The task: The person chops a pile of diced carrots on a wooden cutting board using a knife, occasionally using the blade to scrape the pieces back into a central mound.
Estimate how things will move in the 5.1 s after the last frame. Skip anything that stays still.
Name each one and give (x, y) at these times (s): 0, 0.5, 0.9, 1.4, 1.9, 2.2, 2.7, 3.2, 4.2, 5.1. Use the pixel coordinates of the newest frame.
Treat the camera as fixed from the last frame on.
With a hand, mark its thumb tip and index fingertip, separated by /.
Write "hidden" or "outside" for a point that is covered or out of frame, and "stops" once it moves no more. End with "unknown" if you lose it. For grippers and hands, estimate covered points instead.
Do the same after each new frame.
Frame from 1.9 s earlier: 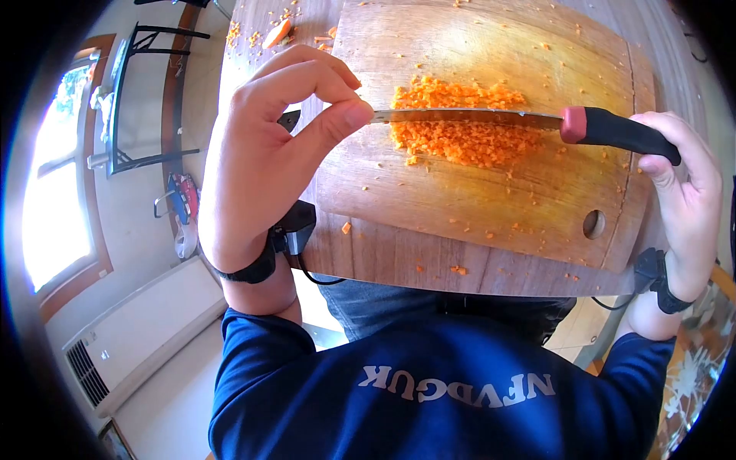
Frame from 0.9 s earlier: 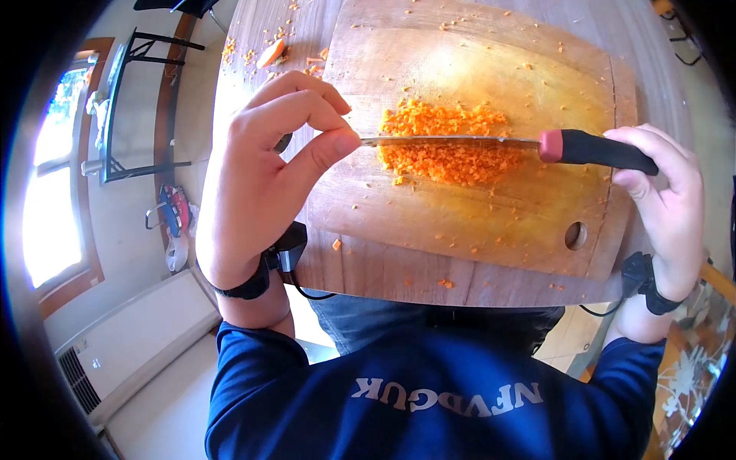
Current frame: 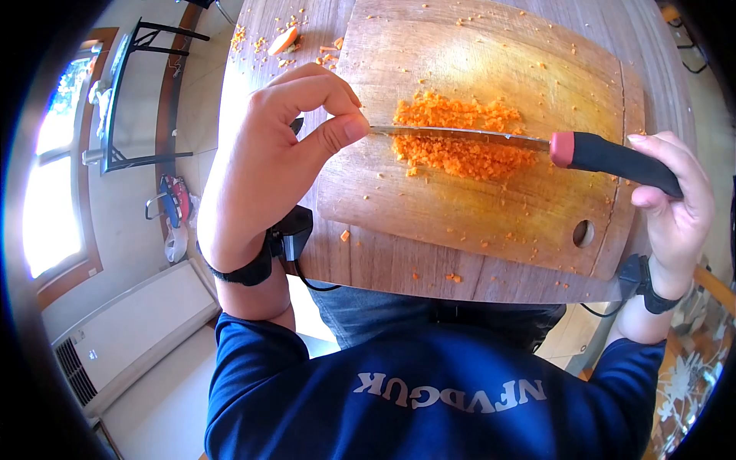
knife with black and red handle: (520, 141) (520, 148) (521, 153) (518, 145) (517, 156) (506, 183) (501, 175) (506, 152) (512, 113) (517, 118)
pile of diced carrots: (459, 139) (459, 139) (459, 139) (459, 139) (459, 139) (463, 137) (461, 135) (460, 124) (461, 128) (459, 131)
left hand: (373, 128)/(347, 122) (374, 120)/(354, 117) (374, 131)/(349, 129) (374, 126)/(353, 123) (352, 116)/(325, 121) (362, 149)/(333, 140) (360, 139)/(341, 134) (359, 132)/(354, 122) (357, 98)/(348, 94) (359, 103)/(352, 97)
right hand: (624, 204)/(636, 139) (618, 191)/(630, 168) (614, 191)/(625, 173) (619, 205)/(636, 141) (621, 228)/(637, 160) (614, 216)/(626, 184) (587, 213)/(598, 175) (593, 189)/(606, 151) (614, 155)/(610, 123) (615, 163)/(617, 130)

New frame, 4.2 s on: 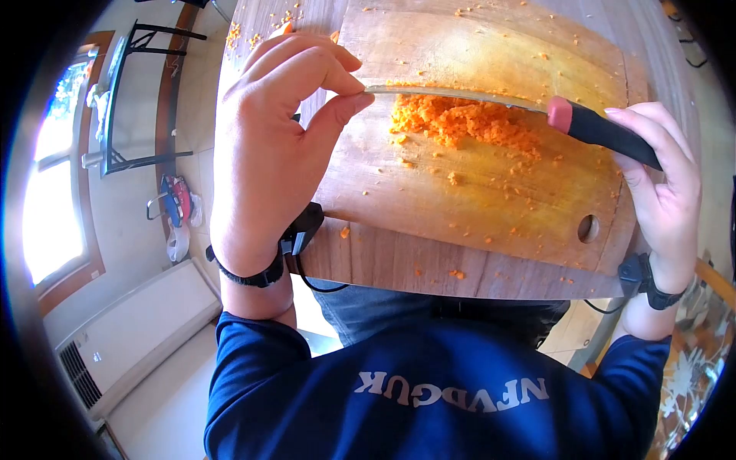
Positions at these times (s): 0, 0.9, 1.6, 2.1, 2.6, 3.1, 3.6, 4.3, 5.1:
knife with black and red handle: (516, 103) (521, 109) (515, 118) (514, 122) (516, 130) (515, 129) (519, 126) (519, 125) (523, 131)
left hand: (354, 90)/(344, 87) (356, 96)/(348, 90) (358, 102)/(344, 97) (365, 107)/(346, 101) (369, 108)/(353, 94) (255, 27)/(309, 52) outside/(325, 41) outside/(318, 73) outside/(326, 78)
right hand: (620, 148)/(617, 115) (622, 156)/(624, 122) (615, 166)/(619, 129) (613, 166)/(612, 135) (588, 193)/(598, 148) (593, 187)/(600, 151) (599, 183)/(604, 144) (602, 182)/(605, 141) (610, 194)/(609, 147)

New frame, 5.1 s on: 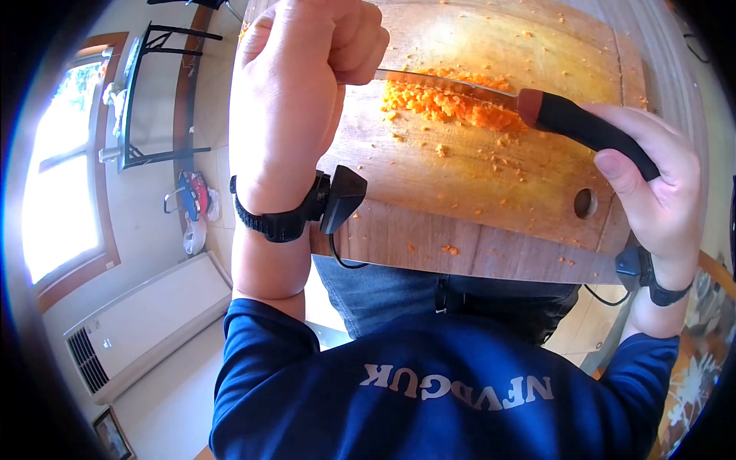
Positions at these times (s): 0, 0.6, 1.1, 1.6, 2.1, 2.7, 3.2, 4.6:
knife with black and red handle: (503, 100) (500, 103) (503, 109) (496, 111) (498, 112) (501, 108) (497, 114) (500, 130)
left hand: outside/(306, 57) (358, 0)/(333, 66) outside/(272, 75) outside/(314, 71) outside/(299, 76) outside/(282, 82) (328, 1)/(303, 76) (267, 32)/(259, 121)
right hand: (596, 156)/(595, 113) (588, 154)/(587, 118) (600, 169)/(591, 122) (586, 167)/(582, 128) (592, 168)/(585, 128) (596, 162)/(586, 122) (590, 164)/(580, 126) (596, 181)/(581, 137)

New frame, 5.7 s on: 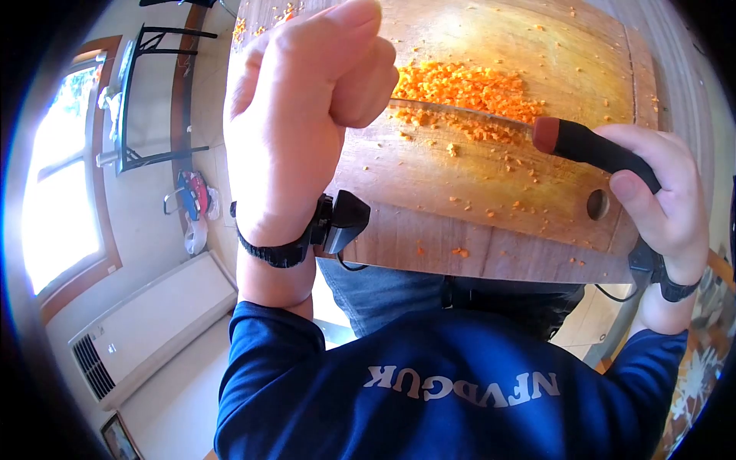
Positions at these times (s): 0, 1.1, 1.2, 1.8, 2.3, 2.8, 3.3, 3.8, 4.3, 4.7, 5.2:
knife with black and red handle: (514, 125) (514, 120) (514, 119) (515, 115) (514, 114) (517, 108) (514, 106) (513, 100) (514, 96) stops
left hand: (308, 10)/(286, 103) outside/(306, 87) outside/(301, 87) outside/(282, 92) outside/(304, 76) outside/(271, 87) outside/(307, 69) outside/(290, 66) outside/(273, 68) outside/(294, 61) outside/(284, 59)
right hand: (605, 176)/(605, 133) (606, 169)/(599, 133) (607, 167)/(601, 132) (609, 169)/(603, 126) (604, 170)/(600, 128) (613, 168)/(607, 121) (607, 161)/(599, 121) (608, 155)/(600, 115) (610, 158)/(603, 110) (611, 151)/(605, 111) (607, 150)/(605, 111)

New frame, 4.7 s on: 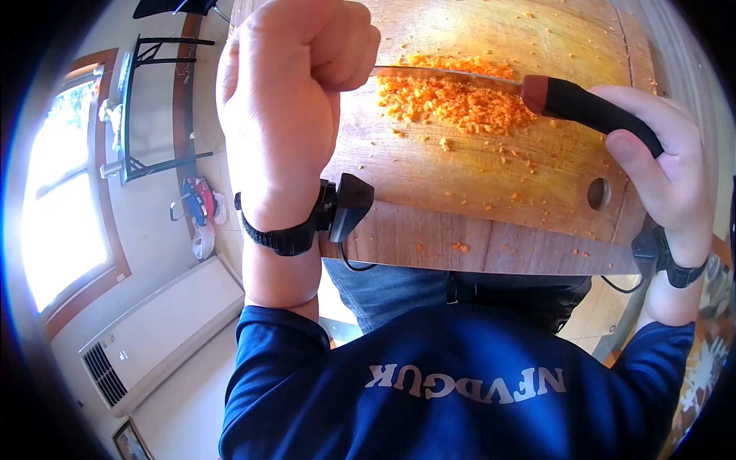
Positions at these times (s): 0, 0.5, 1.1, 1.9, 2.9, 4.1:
knife with black and red handle: (505, 86) (504, 83) (502, 80) (519, 68) (519, 62) (513, 54)
left hand: outside/(275, 69) outside/(265, 69) outside/(291, 48) outside/(325, 16) outside/(307, 22) outside/(333, 2)
right hand: (605, 137)/(598, 96) (601, 136)/(597, 96) (595, 131)/(593, 91) (616, 121)/(611, 84) (613, 119)/(606, 76) (606, 111)/(600, 71)

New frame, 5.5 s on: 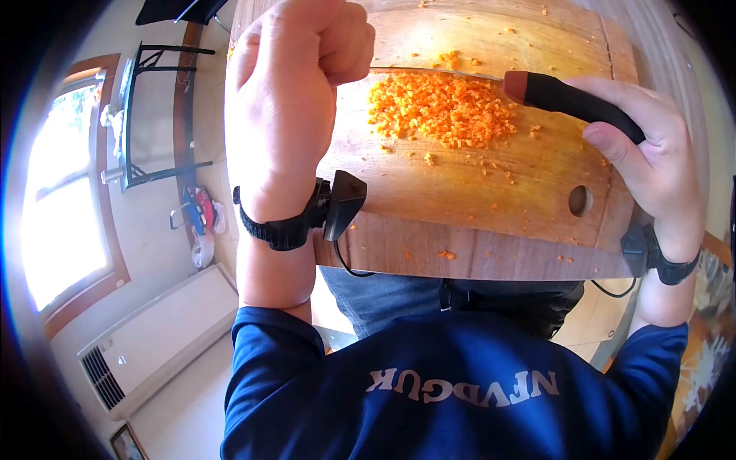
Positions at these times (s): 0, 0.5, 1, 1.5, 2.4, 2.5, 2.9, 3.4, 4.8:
knife with black and red handle: (489, 80) (485, 83) (487, 92) (495, 94) (494, 100) (490, 101) (490, 99) (496, 103) (490, 110)
left hand: outside/(289, 55) outside/(282, 55) outside/(301, 62) (259, 6)/(265, 85) (284, 2)/(279, 82) outside/(298, 75) outside/(299, 72) outside/(284, 79) outside/(313, 81)
right hand: (585, 132)/(574, 90) (583, 133)/(572, 90) (583, 139)/(576, 99) (594, 146)/(586, 100) (591, 151)/(584, 105) (583, 145)/(582, 103) (580, 140)/(583, 104) (589, 147)/(589, 107) (580, 151)/(582, 114)

